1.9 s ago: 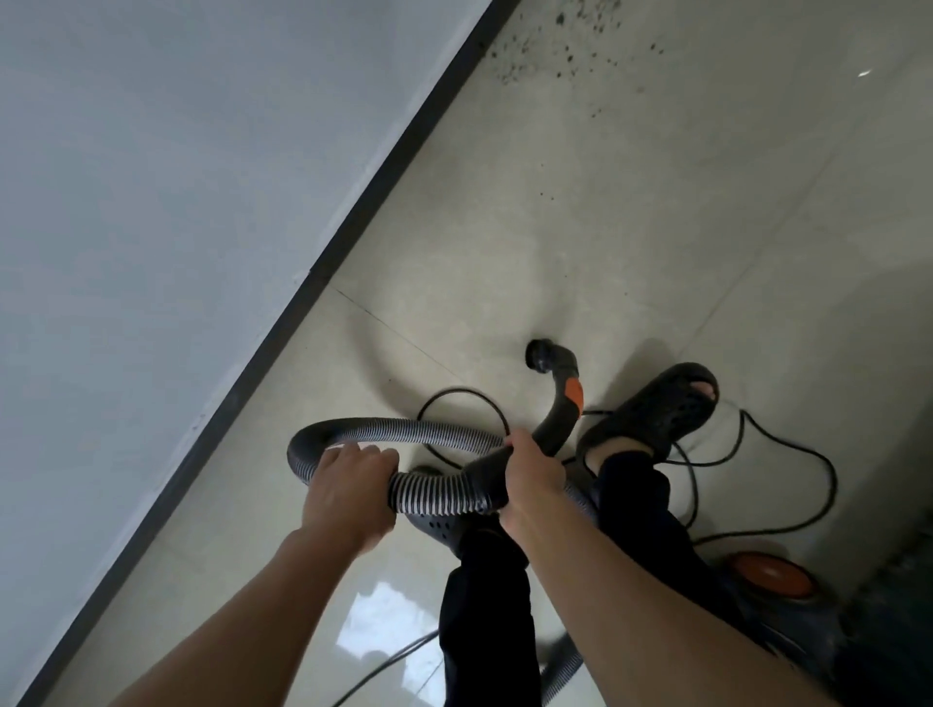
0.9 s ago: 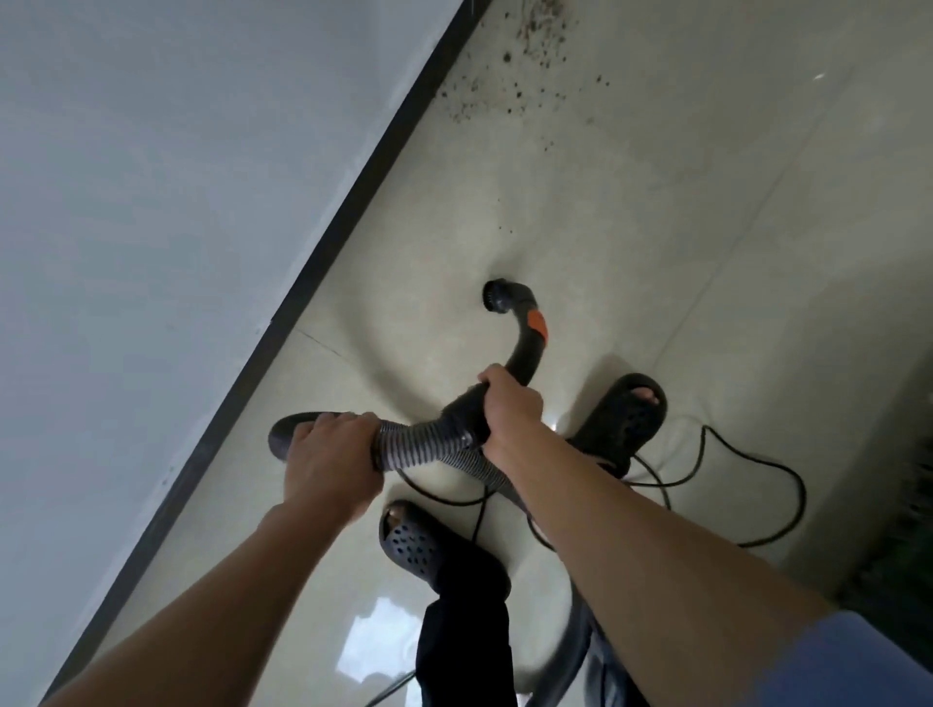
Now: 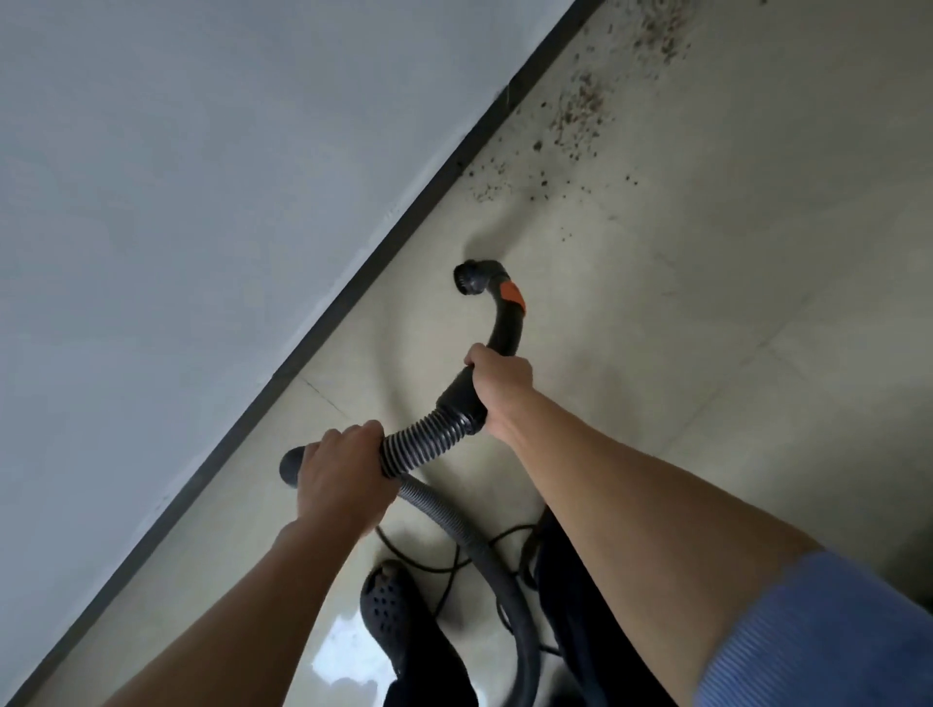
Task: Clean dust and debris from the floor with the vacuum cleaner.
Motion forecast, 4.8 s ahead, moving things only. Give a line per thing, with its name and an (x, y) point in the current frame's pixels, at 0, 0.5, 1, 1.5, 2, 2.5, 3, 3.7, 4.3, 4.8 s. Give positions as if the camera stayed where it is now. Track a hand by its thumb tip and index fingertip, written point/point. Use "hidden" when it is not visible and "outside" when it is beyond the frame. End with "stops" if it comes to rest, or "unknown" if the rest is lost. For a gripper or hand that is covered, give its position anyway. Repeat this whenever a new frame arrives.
black and orange vacuum nozzle with ribbed hose: (462, 399) (580, 379) (493, 307) (483, 265) (480, 236) (481, 309) (551, 261) (603, 218) (601, 202) (648, 138)
left hand: (388, 457)/(383, 455) (478, 402)/(472, 395) (401, 354)/(398, 344) (397, 328)/(392, 317) (410, 315)/(400, 302) (394, 365)/(395, 355) (451, 299)/(446, 285) (503, 263)/(502, 247) (522, 269)/(514, 257) (567, 224)/(556, 208)
right hand: (464, 363)/(480, 369) (585, 348)/(593, 360) (501, 280)/(509, 293) (486, 236)/(496, 250) (477, 202)/(493, 211) (476, 276)/(489, 290) (559, 231)/(568, 249) (603, 189)/(609, 212) (596, 171)/(605, 189) (633, 115)/(643, 131)

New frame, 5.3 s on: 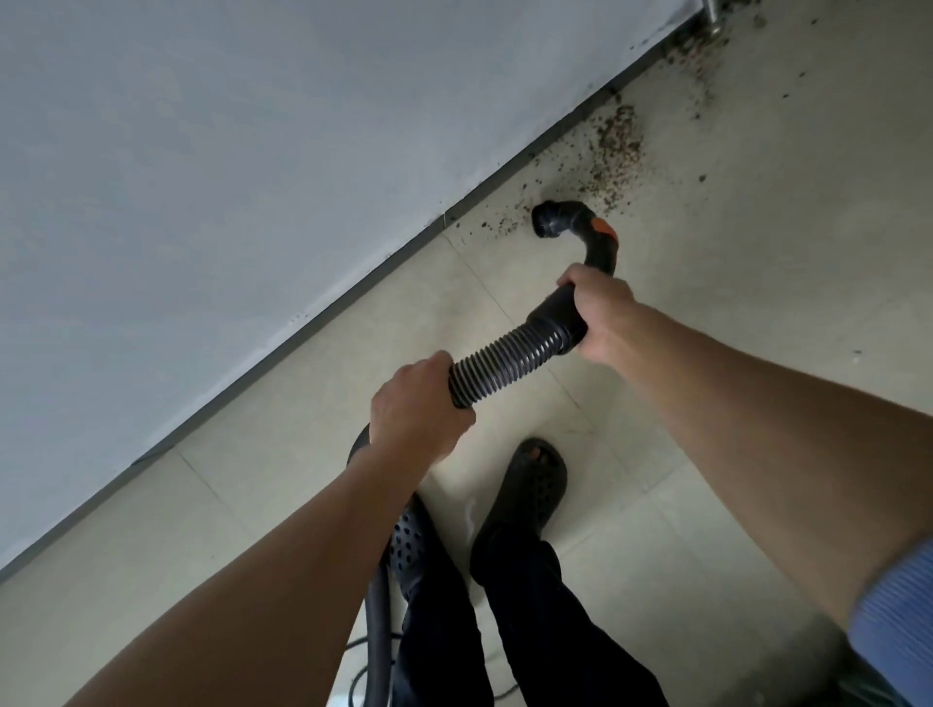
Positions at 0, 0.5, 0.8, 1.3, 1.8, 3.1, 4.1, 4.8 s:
black and orange vacuum nozzle with ribbed hose: (558, 318) (528, 311) (500, 305) (460, 444) (340, 480) (407, 527) (493, 506) (672, 378)
left hand: (462, 400)/(451, 383) (431, 393)/(422, 376) (411, 395)/(401, 381) (353, 517)/(346, 504) (240, 584)/(228, 570) (291, 594)/(288, 582) (373, 529)/(376, 518) (561, 402)/(556, 387)
right hand: (553, 288)/(565, 294) (523, 280)/(537, 289) (495, 272)/(511, 280) (457, 405)/(475, 414) (342, 437)/(364, 440) (412, 479)/(433, 486) (516, 471)/(513, 481) (676, 350)/(669, 364)

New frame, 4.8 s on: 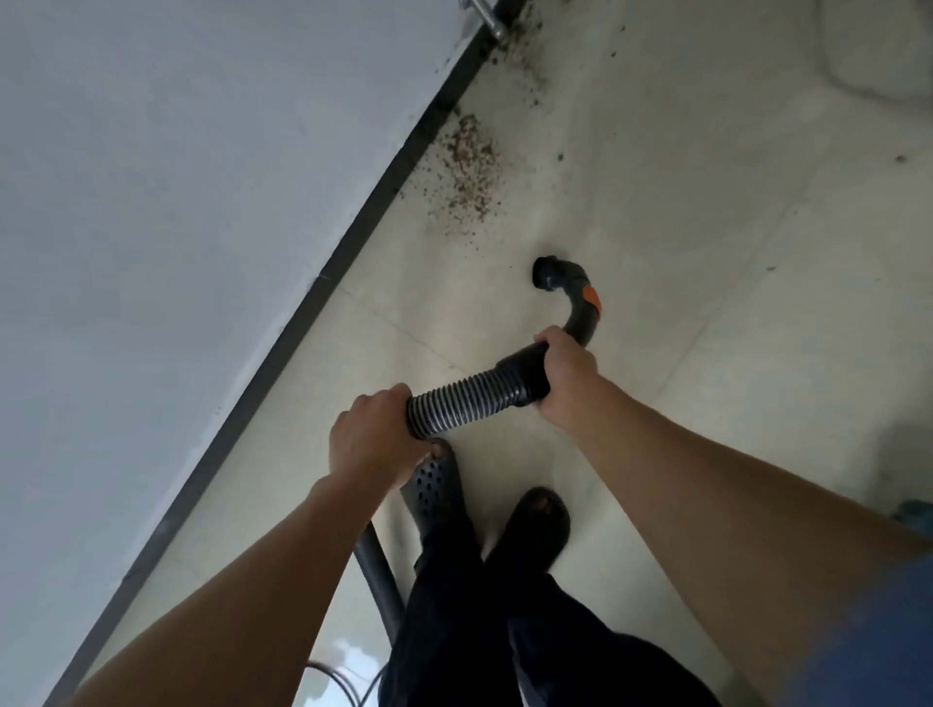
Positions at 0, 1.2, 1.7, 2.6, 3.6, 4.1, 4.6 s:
black and orange vacuum nozzle with ribbed hose: (525, 373) (390, 342) (481, 274) (423, 217) (468, 221) (474, 284) (381, 302)
left hand: (420, 430)/(410, 418) (301, 414)/(300, 400) (379, 331)/(376, 315) (352, 315)/(341, 302) (424, 337)/(407, 321) (399, 372)/(390, 358) (313, 403)/(301, 387)
right hand: (526, 345)/(536, 356) (393, 301)/(409, 317) (485, 243)/(493, 265) (417, 184)/(436, 201) (454, 188)/(478, 192) (467, 250)/(487, 263) (371, 262)/(397, 272)

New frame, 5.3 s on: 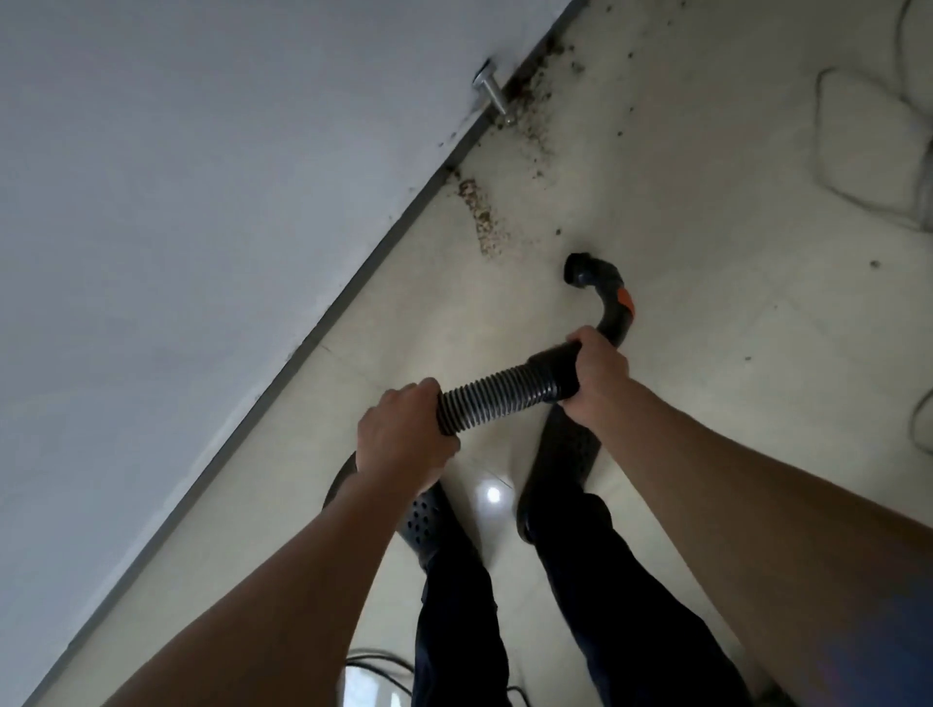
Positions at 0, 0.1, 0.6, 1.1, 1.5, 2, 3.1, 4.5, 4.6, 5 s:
black and orange vacuum nozzle with ribbed hose: (554, 372) (534, 362) (549, 361) (475, 338) (483, 305) (485, 270) (552, 294) (549, 197) (576, 173) (578, 187)
left hand: (444, 431)/(437, 413) (426, 425)/(419, 407) (448, 427)/(440, 408) (388, 420)/(378, 403) (403, 399)/(390, 386) (419, 376)/(404, 364) (467, 375)/(460, 358) (470, 263)/(464, 244) (505, 241)/(492, 225) (520, 259)/(512, 244)
right hand: (557, 344)/(562, 355) (538, 332)/(544, 342) (548, 329)/(555, 341) (475, 302)/(485, 313) (481, 274)/(494, 284) (478, 236)/(495, 244) (553, 261)/(558, 275) (542, 155)/(548, 185) (569, 132)/(573, 166) (570, 148)/(569, 176)

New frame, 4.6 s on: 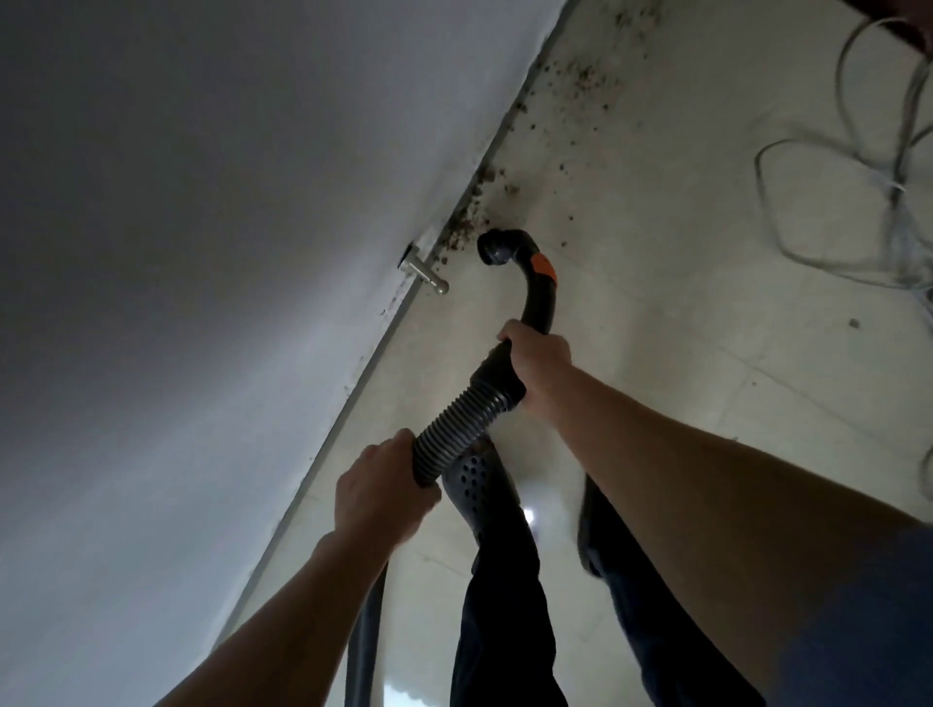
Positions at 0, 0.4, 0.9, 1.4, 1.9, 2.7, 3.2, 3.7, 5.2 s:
black and orange vacuum nozzle with ribbed hose: (500, 376) (505, 387) (560, 271) (502, 381) (505, 423) (541, 300) (590, 464) (572, 365) (596, 187)
left hand: (435, 471)/(421, 456) (452, 489)/(442, 475) (523, 391)/(506, 376) (461, 498)/(449, 486) (463, 536)/(451, 521) (502, 418)/(485, 404) (505, 538)/(499, 517) (505, 459)/(494, 437) (571, 288)/(545, 278)
right hand: (487, 335)/(504, 345) (491, 348)/(500, 356) (545, 239)/(554, 247) (490, 343)/(501, 344) (490, 387)/(502, 389) (526, 263)/(540, 263) (593, 421)/(593, 435) (575, 327)/(573, 337) (587, 147)/(596, 162)

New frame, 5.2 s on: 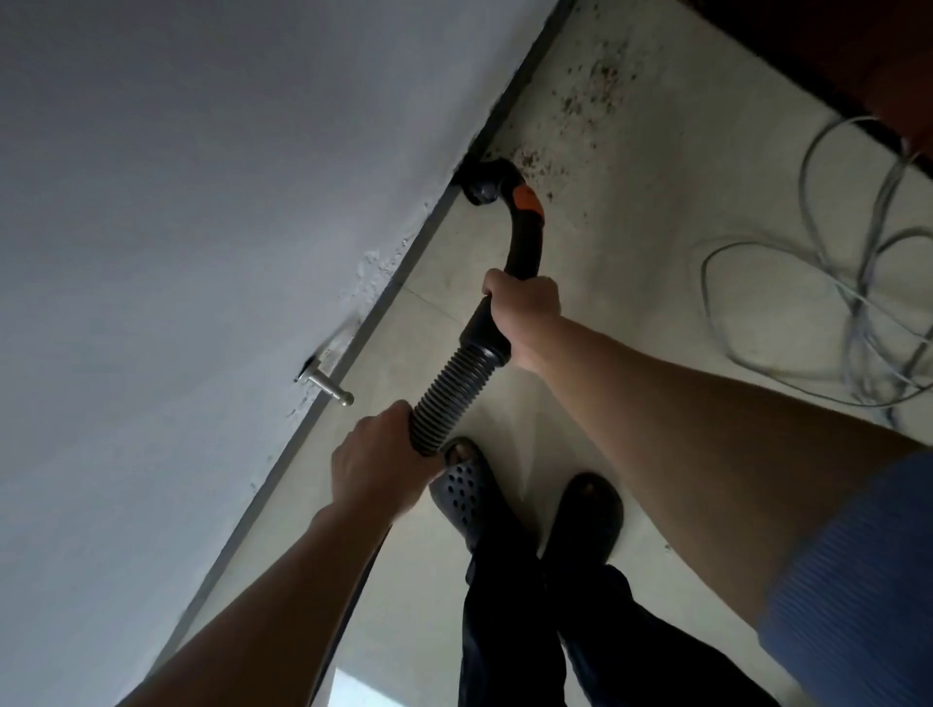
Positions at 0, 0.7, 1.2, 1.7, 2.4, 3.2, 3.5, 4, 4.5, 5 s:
black and orange vacuum nozzle with ribbed hose: (487, 332) (597, 391) (532, 361) (550, 303) (571, 314) (612, 227) (634, 156) (583, 291) (663, 229) (690, 183)
left hand: (445, 448)/(419, 434) (488, 455)/(481, 436) (456, 443)/(435, 419) (487, 403)/(472, 381) (548, 429)/(530, 415) (541, 330)/(526, 309) (567, 272)/(546, 255) (563, 406)/(544, 394) (577, 321)/(565, 297) (608, 279)/(592, 255)
right hand: (482, 286)/(500, 292) (601, 353)/(605, 371) (528, 320)/(536, 337) (550, 261)/(557, 277) (550, 269)/(559, 278) (612, 191)/(612, 214) (621, 126)/(623, 143) (562, 245)/(573, 255) (662, 194)/(660, 213) (693, 147)/(684, 173)

